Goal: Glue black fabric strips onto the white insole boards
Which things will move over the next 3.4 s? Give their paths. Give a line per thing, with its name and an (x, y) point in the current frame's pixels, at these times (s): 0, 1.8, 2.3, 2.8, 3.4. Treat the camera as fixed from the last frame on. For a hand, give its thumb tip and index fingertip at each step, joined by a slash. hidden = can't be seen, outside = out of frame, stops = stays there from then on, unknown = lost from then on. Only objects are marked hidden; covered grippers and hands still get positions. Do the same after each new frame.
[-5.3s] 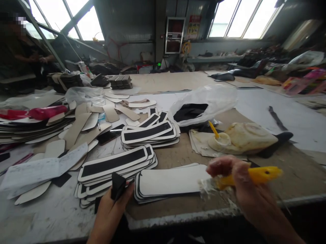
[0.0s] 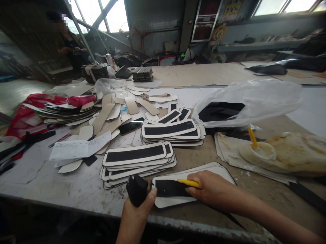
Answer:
yellow-handled glue brush: (193, 183) (216, 169) (220, 170) (242, 170) (248, 187)
bunch of black fabric strips: (137, 189) hidden hidden hidden (120, 192)
white insole board: (193, 185) (193, 185) (193, 185) (185, 189) (184, 195)
black fabric strip: (188, 190) (180, 186) (181, 185) (185, 186) (186, 191)
right hand: (189, 190)/(193, 194) (218, 177)/(222, 176) (217, 176)/(224, 170) (222, 173)/(232, 177) (221, 183)/(230, 195)

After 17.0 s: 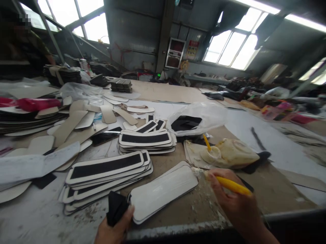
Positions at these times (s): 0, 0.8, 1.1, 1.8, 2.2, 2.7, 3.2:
yellow-handled glue brush: (224, 181) (159, 220) outside outside (173, 225) (182, 217) (186, 243)
bunch of black fabric strips: (116, 207) outside outside outside outside outside outside
left hand: (132, 204)/(126, 209) outside (131, 228)/(140, 231) (116, 232)/outside (114, 231)/outside (95, 241)/(107, 235) outside
right hand: (215, 178)/(212, 177) (149, 228)/(149, 238) outside outside (156, 243)/outside (165, 233)/(172, 240) outside

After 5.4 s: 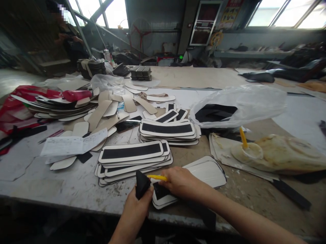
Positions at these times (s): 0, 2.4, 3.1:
yellow-handled glue brush: (160, 178) (241, 178) (240, 179)
white insole board: (191, 179) (191, 179) (186, 183)
black fabric strip: (186, 199) (184, 181) (186, 182)
right hand: (162, 183)/(163, 184) (230, 175)/(227, 171) (232, 180)/(234, 181)

